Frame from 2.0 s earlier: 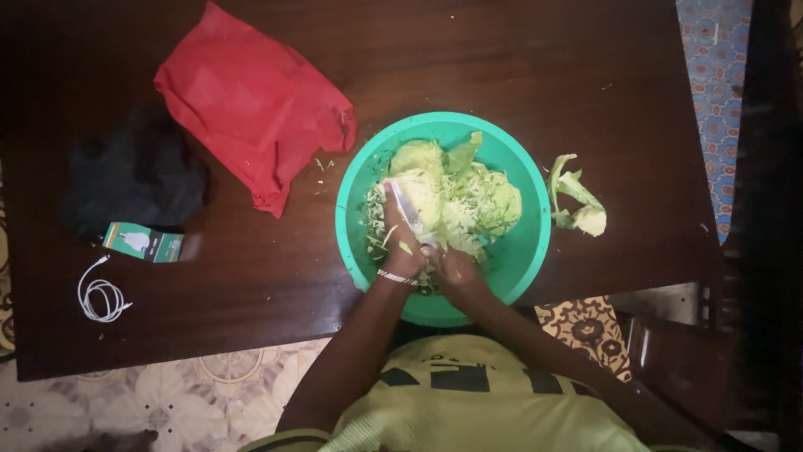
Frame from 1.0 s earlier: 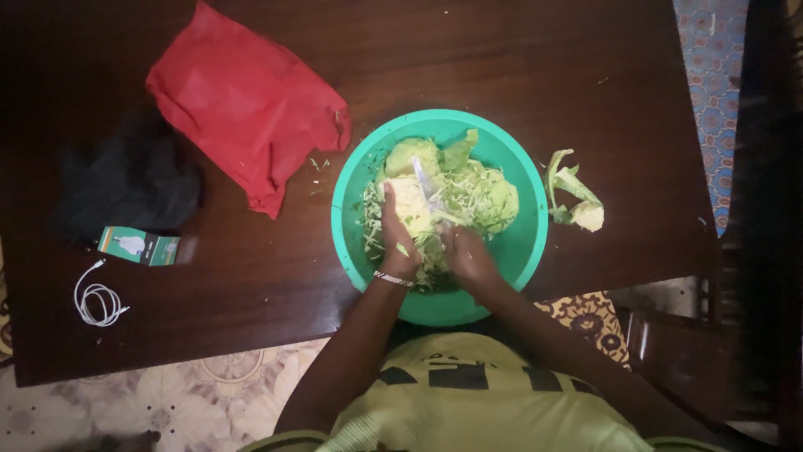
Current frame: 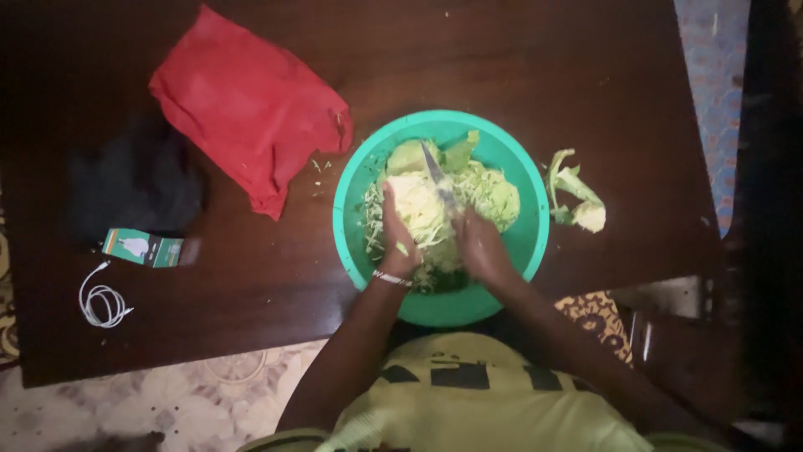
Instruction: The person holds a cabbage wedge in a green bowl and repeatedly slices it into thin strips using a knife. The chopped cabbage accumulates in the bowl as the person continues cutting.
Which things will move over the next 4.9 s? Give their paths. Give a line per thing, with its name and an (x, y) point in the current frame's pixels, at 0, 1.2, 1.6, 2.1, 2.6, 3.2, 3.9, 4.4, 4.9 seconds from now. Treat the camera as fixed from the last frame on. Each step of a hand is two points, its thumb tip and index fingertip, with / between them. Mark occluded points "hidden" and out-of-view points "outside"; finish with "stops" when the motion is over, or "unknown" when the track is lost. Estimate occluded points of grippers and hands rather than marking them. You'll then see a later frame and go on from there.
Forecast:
kitchen knife: (445, 192) (403, 212) (438, 197) (429, 199) (400, 222) (444, 201) (452, 180) stops
right hand: (458, 226)/(462, 235) (437, 252)/(432, 242) (461, 227)/(461, 222) (454, 242)/(451, 238) (435, 259)/(429, 254) (451, 236)/(453, 233) (454, 214)/(455, 216) (455, 210)/(460, 217) (460, 212)/(464, 218)

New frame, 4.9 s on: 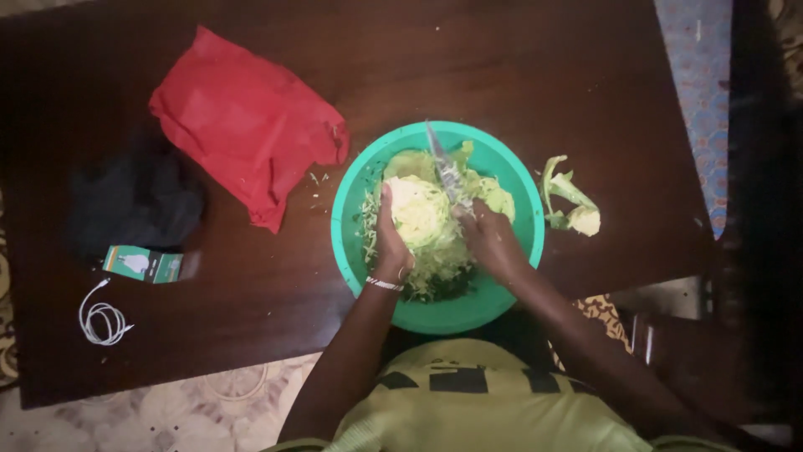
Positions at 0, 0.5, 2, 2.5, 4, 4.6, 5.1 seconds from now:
kitchen knife: (453, 187) (437, 208) (440, 216) (426, 214) (433, 204) (431, 215) (394, 225)
right hand: (460, 215)/(464, 222) (445, 244)/(451, 244) (445, 239)/(445, 245) (433, 243)/(441, 252) (443, 236)/(450, 243) (450, 245)/(451, 244) (435, 276)/(434, 274)

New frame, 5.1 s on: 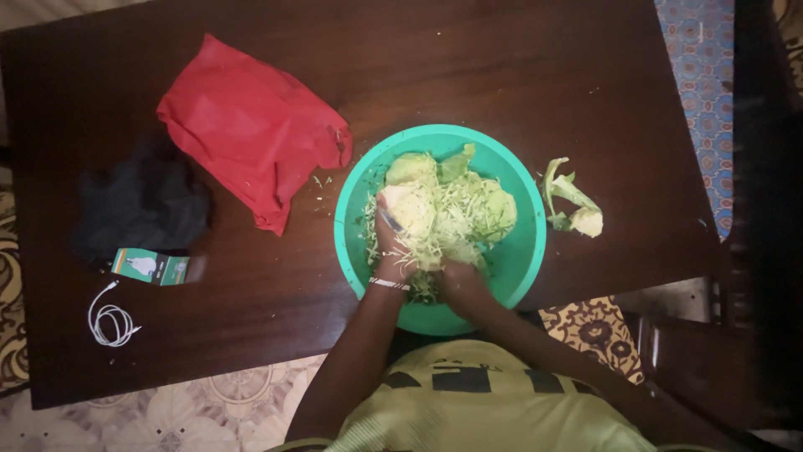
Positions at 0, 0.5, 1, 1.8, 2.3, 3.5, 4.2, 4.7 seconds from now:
kitchen knife: (394, 225) (410, 219) (401, 222) (420, 209) (428, 210) (421, 197) (403, 214) (399, 220)
left hand: (380, 194)/(410, 183) (383, 193)/(413, 181) (386, 192)/(416, 180) (384, 195)/(413, 184) (403, 194)/(404, 192) (367, 190)/(408, 173) stops
right hand: (436, 274)/(435, 273) (434, 255)/(438, 253) (432, 263)/(437, 258) (442, 253)/(447, 257) (450, 255)/(458, 256) (442, 234)/(453, 239) (435, 259)/(445, 262) (434, 262)/(439, 270)

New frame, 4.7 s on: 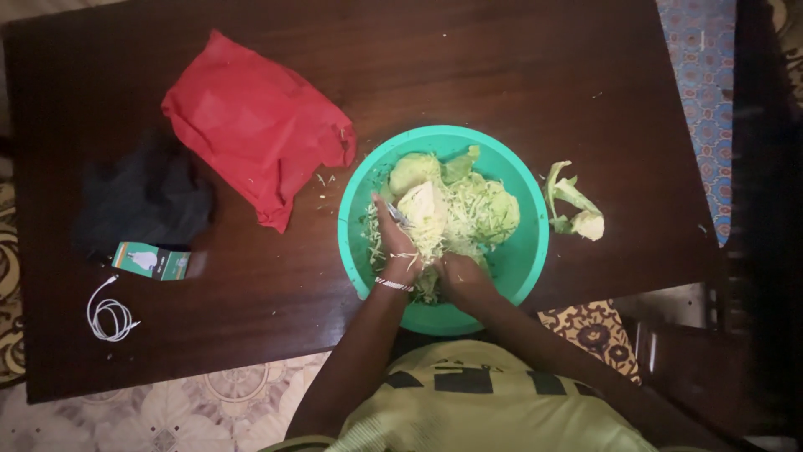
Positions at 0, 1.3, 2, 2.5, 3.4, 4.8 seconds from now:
kitchen knife: (404, 222) (446, 217) (444, 210) (465, 214) (447, 206) (426, 230)
pale cabbage wedge: (423, 212) (417, 213) (415, 214) (426, 228) (431, 272) (426, 253)
left hand: (374, 196)/(411, 182) (397, 198)/(393, 190) (396, 201)/(389, 201) (405, 218)/(394, 206) (437, 267)/(429, 241) (441, 256)/(421, 237)
right hand: (438, 265)/(443, 273) (456, 231)/(448, 250) (443, 239)/(447, 250) (446, 244)/(456, 236) (451, 248)/(452, 233) (458, 245)/(459, 241)

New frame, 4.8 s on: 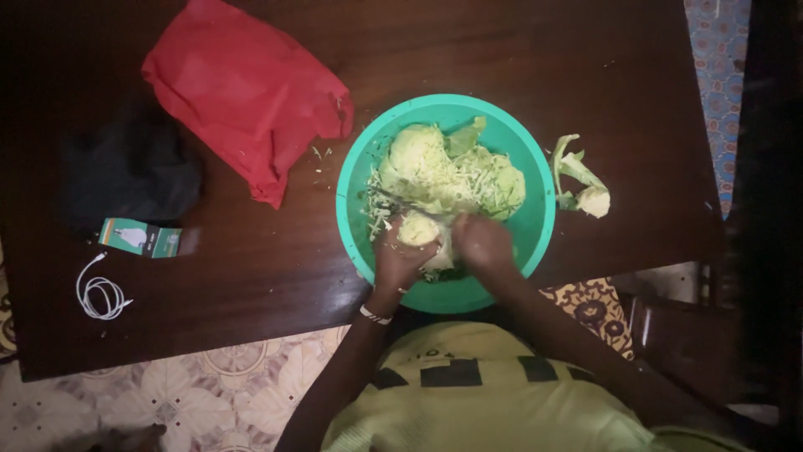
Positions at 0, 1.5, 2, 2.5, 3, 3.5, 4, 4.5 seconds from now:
kitchen knife: (424, 211) (445, 206) (437, 242) (451, 224) (433, 238) (444, 234) (443, 229) (443, 245)
pale cabbage wedge: (423, 237) (412, 224) (428, 242) (428, 250) (425, 253) (419, 253) stops
left hand: (440, 240)/(418, 219) (426, 231)/(396, 206) (418, 240)/(417, 222) (414, 238)/(431, 229) (406, 237)/(430, 235) (403, 239)/(426, 234) (401, 244)/(423, 235) (408, 242)/(428, 232)
right hand: (458, 228)/(459, 223) (481, 217)/(480, 244) (467, 229)/(464, 240) (478, 221)/(491, 239) (473, 228)/(488, 244) (474, 227)/(482, 240) (479, 226)/(489, 246) (475, 231)/(485, 251)

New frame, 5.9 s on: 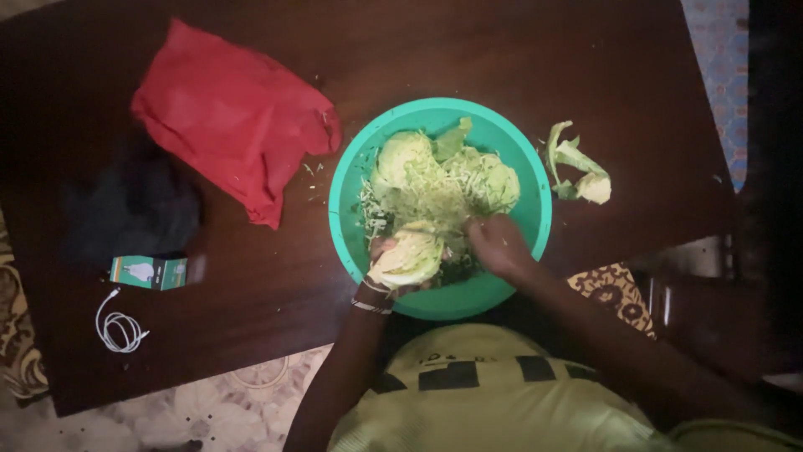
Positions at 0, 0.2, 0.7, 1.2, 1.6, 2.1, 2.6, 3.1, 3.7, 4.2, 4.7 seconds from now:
kitchen knife: (438, 225) (439, 217) (428, 242) (422, 239) (428, 217) (424, 233) (427, 228) (442, 214) (423, 225) (433, 232) (436, 224)
pale cabbage wedge: (409, 255) (410, 256) (420, 254) (428, 247) (425, 245) (427, 240) (419, 237) (418, 240) (416, 239) (422, 243) (418, 248)
left hand: (391, 244)/(439, 233) (390, 245)/(438, 235) (405, 247)/(426, 230) (434, 255)/(415, 218) (432, 254)/(412, 218) (443, 255)/(431, 229) (434, 247)/(410, 217) (425, 245)/(398, 217) (419, 241)/(401, 215) (409, 244)/(404, 218) (400, 242)/(415, 228)
right hand: (468, 223)/(479, 241) (470, 221)/(478, 243) (462, 219)/(474, 236) (451, 227)/(468, 239) (462, 215)/(473, 235) (454, 222)/(463, 239) (462, 218)/(462, 237) (466, 212)/(483, 237) (461, 220)/(474, 237) (468, 220)/(484, 239) (470, 221)/(486, 241)

